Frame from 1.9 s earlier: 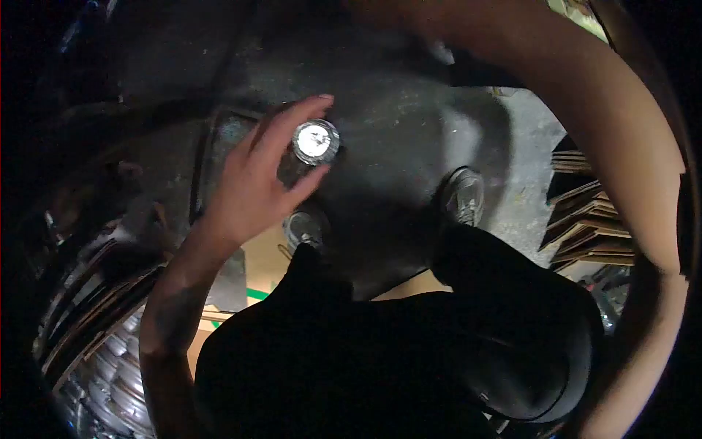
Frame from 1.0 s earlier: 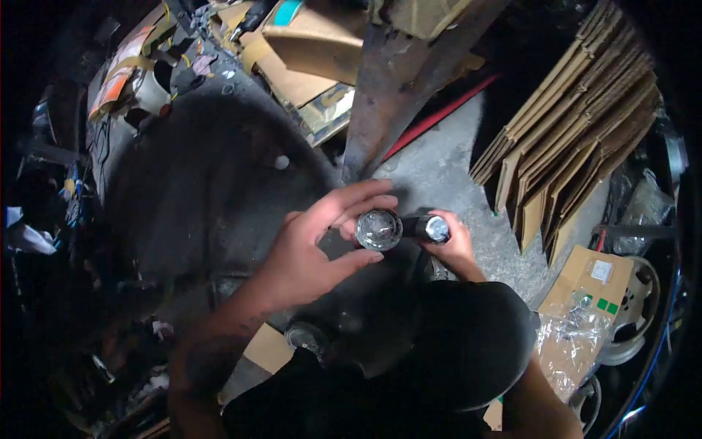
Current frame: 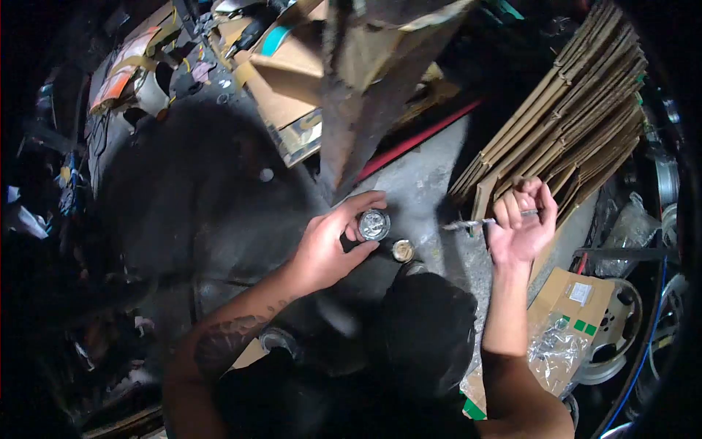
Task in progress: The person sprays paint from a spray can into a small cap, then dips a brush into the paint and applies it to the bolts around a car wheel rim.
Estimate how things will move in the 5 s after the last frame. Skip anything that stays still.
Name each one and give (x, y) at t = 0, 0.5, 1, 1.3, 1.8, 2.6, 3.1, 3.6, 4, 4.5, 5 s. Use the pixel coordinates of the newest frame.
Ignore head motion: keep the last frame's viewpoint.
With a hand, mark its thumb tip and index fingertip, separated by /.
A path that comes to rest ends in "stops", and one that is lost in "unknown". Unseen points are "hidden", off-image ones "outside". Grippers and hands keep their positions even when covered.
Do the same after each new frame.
small paint cup with silver interior: (373, 225) (369, 217) (371, 220) (369, 212) (358, 219) (366, 241) (369, 229) (340, 228) (342, 234) (333, 240) (325, 237)
spray paint can: (395, 248) (395, 248) (395, 248) (395, 248) (395, 248) (409, 260) (407, 261) (450, 200) (397, 237) (367, 258) (416, 215)
chrome spray can lid: (403, 251) (403, 251) (403, 251) (403, 251) (403, 251) (410, 255) (407, 255) (523, 195) (401, 214) (350, 239) (302, 232)
thin paintbrush: (490, 221) (463, 186) (391, 213) (392, 209) (419, 205) hidden hidden hidden hidden (372, 221) (372, 221)
left hand: (373, 247)/(379, 195) (374, 240)/(377, 192) (379, 240)/(376, 193) (375, 234)/(373, 186) (362, 239)/(366, 197) (364, 269)/(370, 201) (366, 255)/(369, 189) (345, 243)/(345, 198) (347, 250)/(347, 215) (353, 248)/(341, 234) (306, 217)/(302, 233)
right hand: (537, 186)/(519, 187) (462, 190)/(460, 165) (409, 226)/(402, 211) (399, 224)/(409, 222) (430, 219)/(425, 210) (401, 256)/(401, 237) (402, 266)/(402, 223) (458, 214)/(452, 182) (391, 251)/(401, 233) (365, 277)/(362, 253) (403, 222)/(411, 207)

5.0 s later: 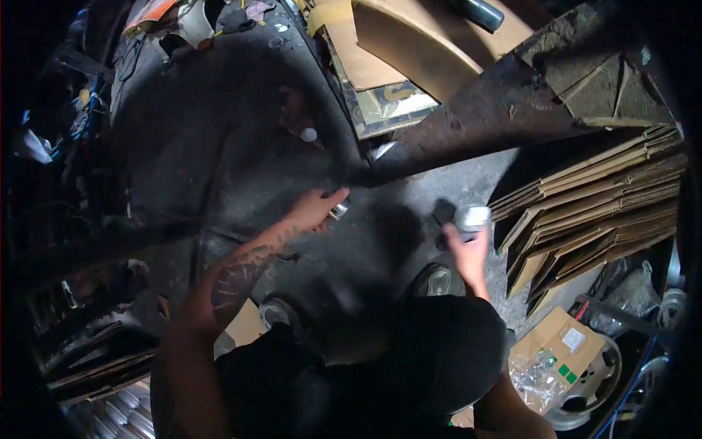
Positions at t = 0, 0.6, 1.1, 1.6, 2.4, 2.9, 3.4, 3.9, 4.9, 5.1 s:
small paint cup with silver interior: (366, 223) (355, 215) (388, 222) (408, 226) (385, 220) (386, 211) (390, 209) (390, 208) (387, 213) (389, 219)
spray paint can: (466, 225) (420, 260) (443, 251) (461, 258) (492, 233) (481, 224) (447, 236) (444, 232) (438, 250) (455, 233)
chrome spray can lid: (339, 209) (361, 244) hidden hidden hidden hidden hidden hidden hidden hidden
left hand: (348, 194)/(337, 209) (355, 228)/(363, 201) (387, 238)/(401, 206) (414, 246)/(420, 211) (384, 235)/(398, 210) (388, 231)/(396, 202) (390, 230)/(402, 197) (386, 230)/(399, 195) (386, 231)/(401, 201) (388, 234)/(403, 204)
right hand: (451, 228)/(461, 215) (439, 240)/(425, 241) (451, 254)/(445, 239) (471, 259)/(442, 249) (472, 231)/(466, 229) (482, 216)/(466, 212) (467, 212)/(446, 217) (450, 209)/(442, 202) (455, 227)/(461, 217) (442, 228)/(460, 202)

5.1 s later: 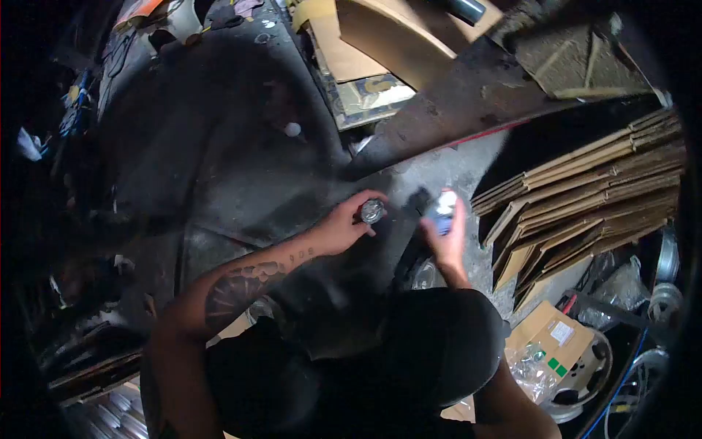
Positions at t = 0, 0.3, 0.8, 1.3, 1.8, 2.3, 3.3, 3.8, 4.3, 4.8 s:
spray paint can: (437, 222) (401, 229) (393, 236) stops
right hand: (425, 220)/(443, 194) (394, 243)/(397, 204) (388, 249)/(387, 212) stops

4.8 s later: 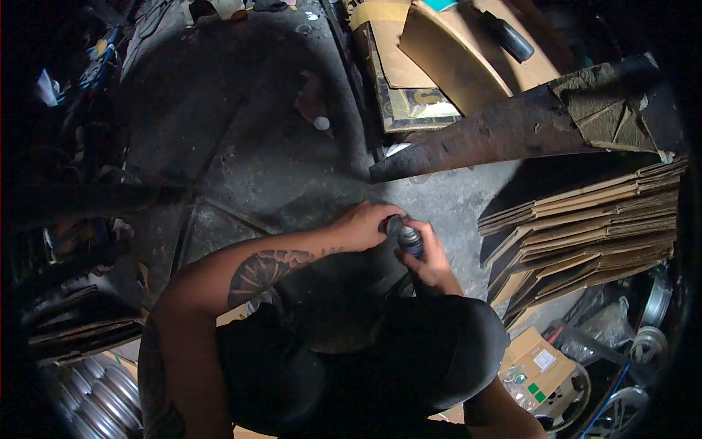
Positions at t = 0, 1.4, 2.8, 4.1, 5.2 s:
spray paint can: (411, 244) (447, 252) (411, 252) (425, 249) (401, 249)
right hand: (400, 254)/(409, 223) (433, 234)/(435, 217) (393, 247)/(400, 217) (417, 230)/(426, 205) (388, 250)/(393, 219)

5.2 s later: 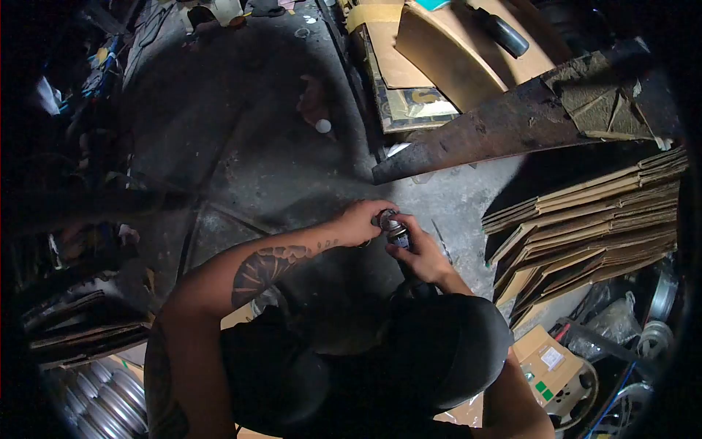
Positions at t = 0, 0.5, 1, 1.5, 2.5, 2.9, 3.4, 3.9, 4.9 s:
small paint cup with silver interior: (384, 218) (384, 220) (384, 220) (374, 210) (305, 190) (299, 188) (300, 182) (302, 184) (315, 189)
spray paint can: (405, 248) (407, 250) (405, 249) (413, 239) (374, 162) stops
chrome spray can lid: hidden hidden hidden (362, 238) (336, 218) (347, 208) (353, 167) (354, 156) (344, 139)
left hand: (377, 230)/(396, 206) (376, 233)/(394, 210) (376, 233)/(393, 210) (369, 225)/(383, 200) (304, 208)/(309, 179) (300, 205)/(303, 177) (304, 199)/(306, 171) (305, 201)/(306, 174) (317, 207)/(318, 178)
right hand: (392, 250)/(396, 219) (391, 248)/(396, 218) (393, 246)/(397, 216) (409, 226)/(425, 201) (339, 225)/(355, 192) (344, 227)/(330, 195) (354, 188)/(350, 153) (345, 179)/(341, 149) (356, 162)/(338, 124)

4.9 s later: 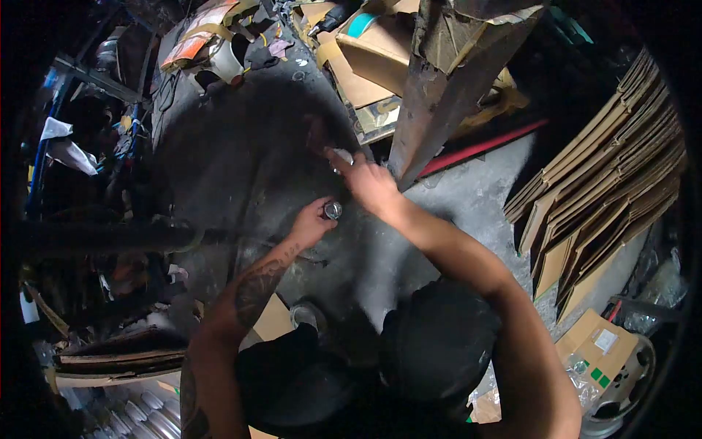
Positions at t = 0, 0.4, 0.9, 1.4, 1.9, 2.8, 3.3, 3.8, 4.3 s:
small paint cup with silver interior: (331, 210) (332, 208) (303, 214) (213, 304) outside hidden hidden hidden hidden
left hand: (335, 225)/(333, 200) (335, 224)/(336, 200) (310, 230)/(308, 201) (229, 313)/(217, 295) outside unknown
right hand: (355, 178)/(330, 149) (402, 219)/(403, 208) (469, 241)/(472, 238) (449, 242)/(450, 227) unknown

